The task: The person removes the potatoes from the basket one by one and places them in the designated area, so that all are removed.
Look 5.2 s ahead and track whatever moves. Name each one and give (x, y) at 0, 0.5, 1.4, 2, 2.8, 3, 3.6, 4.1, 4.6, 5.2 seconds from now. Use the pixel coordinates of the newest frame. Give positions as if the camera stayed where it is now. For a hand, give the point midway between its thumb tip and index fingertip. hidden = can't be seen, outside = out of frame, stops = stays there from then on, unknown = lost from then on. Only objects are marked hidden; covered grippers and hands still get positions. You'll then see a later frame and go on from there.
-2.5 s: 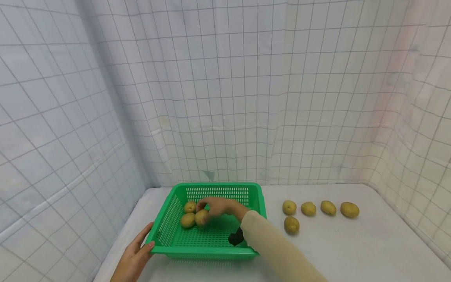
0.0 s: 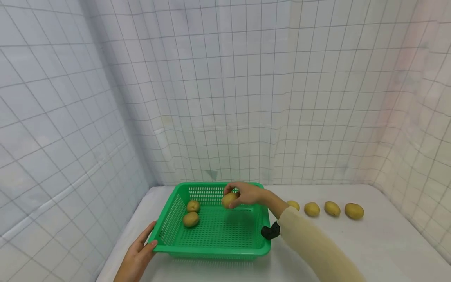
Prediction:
yellow potato: (230, 201) (238, 196) (258, 195) (270, 194) (286, 198) (292, 202) (307, 213) (316, 222) (318, 229) (317, 226)
right hand: (219, 202) (228, 198) (247, 195) (260, 194) (276, 198) (282, 201) (296, 213) (305, 221) (307, 228) (309, 223)

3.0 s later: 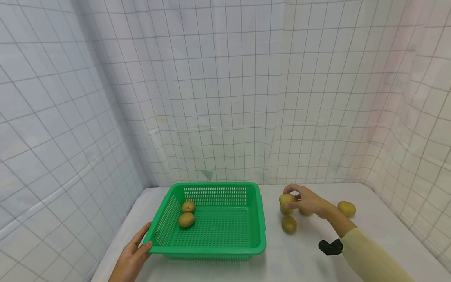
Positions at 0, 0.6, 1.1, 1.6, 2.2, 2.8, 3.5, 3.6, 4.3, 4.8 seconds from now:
yellow potato: (287, 201) (301, 212) (310, 220) (312, 227) stops
right hand: (277, 200) (290, 212) (300, 219) (301, 227) (303, 222) (300, 215) (286, 208) (284, 208) (270, 204) (256, 198)

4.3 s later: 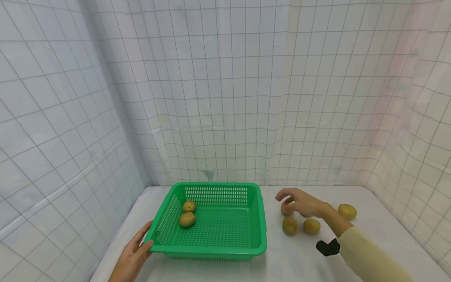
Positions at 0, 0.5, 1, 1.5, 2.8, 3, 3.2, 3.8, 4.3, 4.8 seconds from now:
right hand: (271, 205) (257, 199) (243, 198) (229, 199) (200, 206) (197, 207) (191, 209) (181, 213) (180, 219) (183, 221)

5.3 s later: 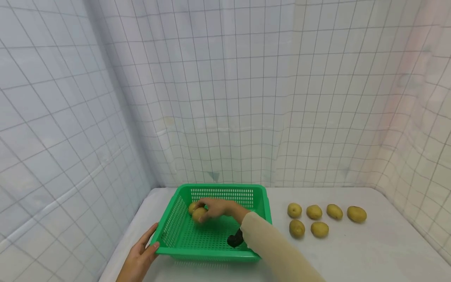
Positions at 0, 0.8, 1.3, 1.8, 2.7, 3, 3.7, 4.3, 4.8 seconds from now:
oval yellow potato: (200, 215) (214, 203) (223, 198) (229, 196) (252, 193) (259, 192) (273, 196) (291, 200) (305, 206)
right hand: (190, 216) (204, 203) (212, 199) (218, 197) (241, 194) (248, 192) (262, 194) (279, 199) (292, 205)

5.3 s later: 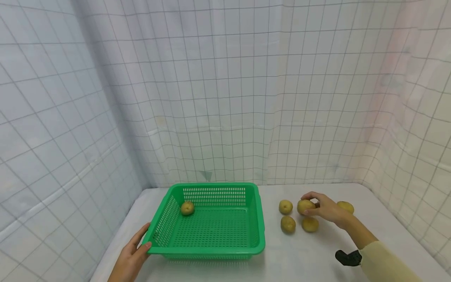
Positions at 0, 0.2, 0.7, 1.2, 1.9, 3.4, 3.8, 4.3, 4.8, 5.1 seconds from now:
oval yellow potato: (307, 208) (312, 210) (319, 213) (326, 217) (330, 223) stops
right hand: (294, 206) (299, 209) (308, 212) (314, 215) (318, 221) (322, 213) (315, 210) (305, 205) (292, 200) (286, 198)

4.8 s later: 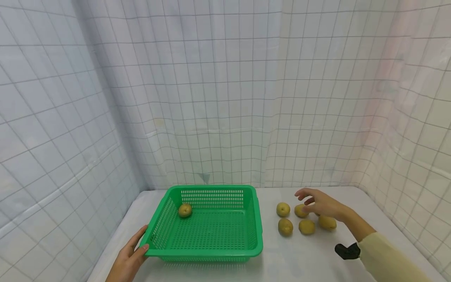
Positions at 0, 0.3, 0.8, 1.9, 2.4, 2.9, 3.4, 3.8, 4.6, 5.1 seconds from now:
right hand: (289, 203) (283, 200) (269, 197) (240, 193) (227, 193) (218, 193) (206, 197) (196, 200) (179, 210) (177, 214)

